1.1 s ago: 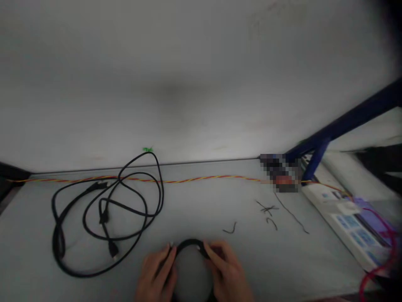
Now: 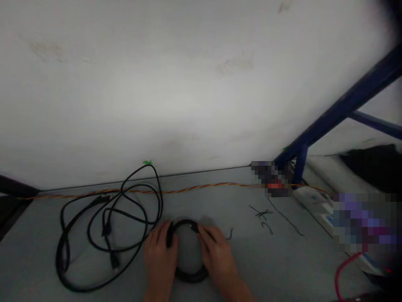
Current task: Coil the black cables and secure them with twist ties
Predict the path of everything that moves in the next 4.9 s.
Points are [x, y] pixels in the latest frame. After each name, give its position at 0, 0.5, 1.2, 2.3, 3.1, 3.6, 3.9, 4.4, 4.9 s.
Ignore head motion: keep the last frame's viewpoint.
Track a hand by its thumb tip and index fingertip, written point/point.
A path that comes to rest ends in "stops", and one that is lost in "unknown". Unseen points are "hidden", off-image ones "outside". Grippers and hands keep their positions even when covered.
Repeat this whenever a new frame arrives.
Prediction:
coiled black cable: [190, 251] [192, 251] [191, 256] [194, 256] [197, 256] [193, 246] [194, 245] [191, 248] [191, 251]
long black twist tie: [286, 217] [286, 217] [286, 217] [286, 217] [286, 217] [286, 217] [286, 217] [278, 205] [184, 225]
left hand: [172, 232]/[171, 221] [174, 233]/[179, 224] [181, 249]/[186, 235] [182, 269]/[182, 247] [184, 241]/[186, 228] [199, 233]/[190, 216] [201, 234]/[190, 216] [179, 233]/[187, 214] [176, 226]/[182, 215]
right hand: [203, 236]/[195, 225] [208, 226]/[204, 219] [210, 248]/[200, 222] [217, 267]/[212, 268] [213, 255]/[204, 236] [215, 248]/[205, 232] [278, 209]/[275, 206] [281, 209]/[277, 211] [193, 231]/[184, 230]

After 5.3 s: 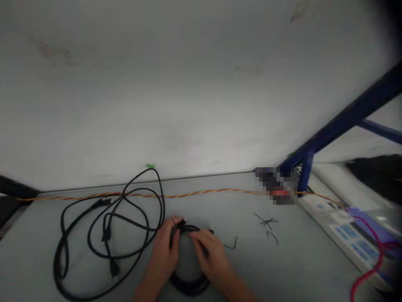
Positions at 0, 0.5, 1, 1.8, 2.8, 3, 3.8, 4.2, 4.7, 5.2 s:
coiled black cable: [190, 259] [193, 260] [192, 259] [193, 263] [193, 264] [193, 265] [194, 268] [194, 268] [195, 267] [194, 263]
long black twist tie: [185, 232] [192, 242] [187, 241] [180, 230] [182, 234] [181, 233] [175, 228] [176, 232] [173, 230] [175, 228]
left hand: [176, 231]/[182, 222] [174, 240]/[184, 223] [175, 240]/[185, 223] [178, 241]/[186, 226] [177, 239]/[186, 233] [178, 239]/[186, 233] [176, 240]/[182, 243] [175, 238]/[175, 249] [175, 239]/[179, 240] [178, 237]/[183, 233]
right hand: [196, 240]/[187, 238] [212, 250]/[202, 251] [201, 253]/[191, 251] [197, 247]/[190, 242] [202, 246]/[196, 249] [199, 242]/[193, 245] [181, 226]/[176, 224] [188, 239]/[174, 232] [187, 238]/[179, 226] [213, 279]/[209, 269]

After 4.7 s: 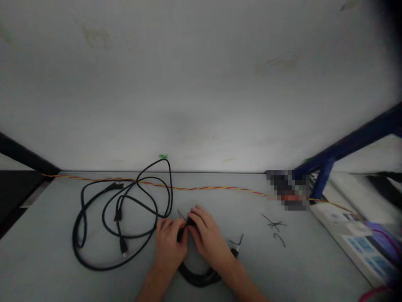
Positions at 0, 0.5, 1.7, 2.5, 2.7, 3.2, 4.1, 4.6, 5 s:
left hand: [183, 226]/[187, 228] [185, 225]/[191, 222] [184, 229]/[191, 222] [184, 224]/[184, 224] [176, 223]/[178, 217] [183, 217]/[182, 210] [180, 221]/[179, 225] [181, 215]/[181, 219] [180, 214]/[180, 216]
right hand: [194, 227]/[187, 215] [216, 268]/[213, 258] [193, 291]/[196, 285] [195, 232]/[186, 221] [194, 230]/[186, 221] [193, 231]/[186, 222] [188, 228]/[186, 222] [194, 232]/[188, 231] [196, 236]/[187, 232]

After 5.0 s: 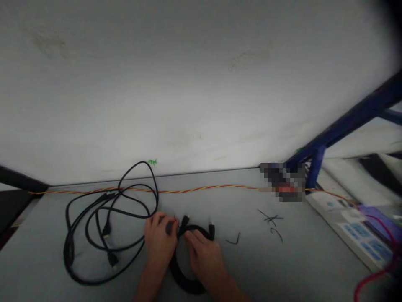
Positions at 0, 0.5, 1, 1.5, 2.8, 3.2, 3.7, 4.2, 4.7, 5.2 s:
left hand: [175, 220]/[175, 222] [177, 239]/[181, 226] [173, 241]/[182, 228] [175, 239]/[182, 230] [184, 241]/[182, 232] [180, 228]/[178, 231] [177, 234]/[180, 231] stops

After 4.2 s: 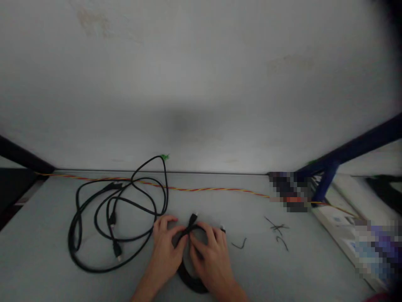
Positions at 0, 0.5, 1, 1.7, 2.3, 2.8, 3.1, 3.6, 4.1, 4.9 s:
coiled black cable: [198, 258] [198, 257] [197, 258] [197, 258] [198, 257] [197, 256] [197, 248] stops
left hand: [182, 234]/[186, 230] [181, 235]/[186, 231] [184, 233]/[184, 230] [184, 234]/[185, 233] [185, 233]/[183, 223] [182, 231]/[184, 234] [180, 227]/[181, 230] [224, 266]/[213, 253] [213, 269]/[219, 259] [200, 264]/[209, 252]
right hand: [196, 243]/[188, 236] [197, 245]/[188, 234] [195, 244]/[189, 236] [196, 244]/[190, 236] [194, 243]/[189, 234] [202, 242]/[192, 233] [203, 233]/[189, 229] [258, 233]/[247, 227] [227, 247]/[225, 249] [215, 234]/[210, 220]

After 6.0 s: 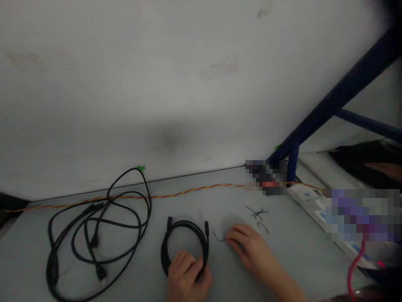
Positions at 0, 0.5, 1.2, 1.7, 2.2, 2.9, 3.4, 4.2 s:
short bent black twist tie: [219, 239] [209, 247] [207, 244] [206, 245] [205, 248] [204, 247] [202, 246] [201, 246]
left hand: [202, 261]/[207, 263] [205, 260]/[205, 269] [205, 254]/[210, 240] [201, 253]/[210, 245] [202, 255]/[209, 251] [204, 257]/[211, 251] [200, 260]/[208, 253] [197, 247]/[199, 245]
right hand: [228, 239]/[224, 244] [214, 246]/[210, 250] [213, 243]/[209, 248] [209, 243]/[206, 228] [212, 252]/[209, 231] [206, 242]/[204, 246] [202, 242]/[201, 244] [202, 241]/[201, 250]

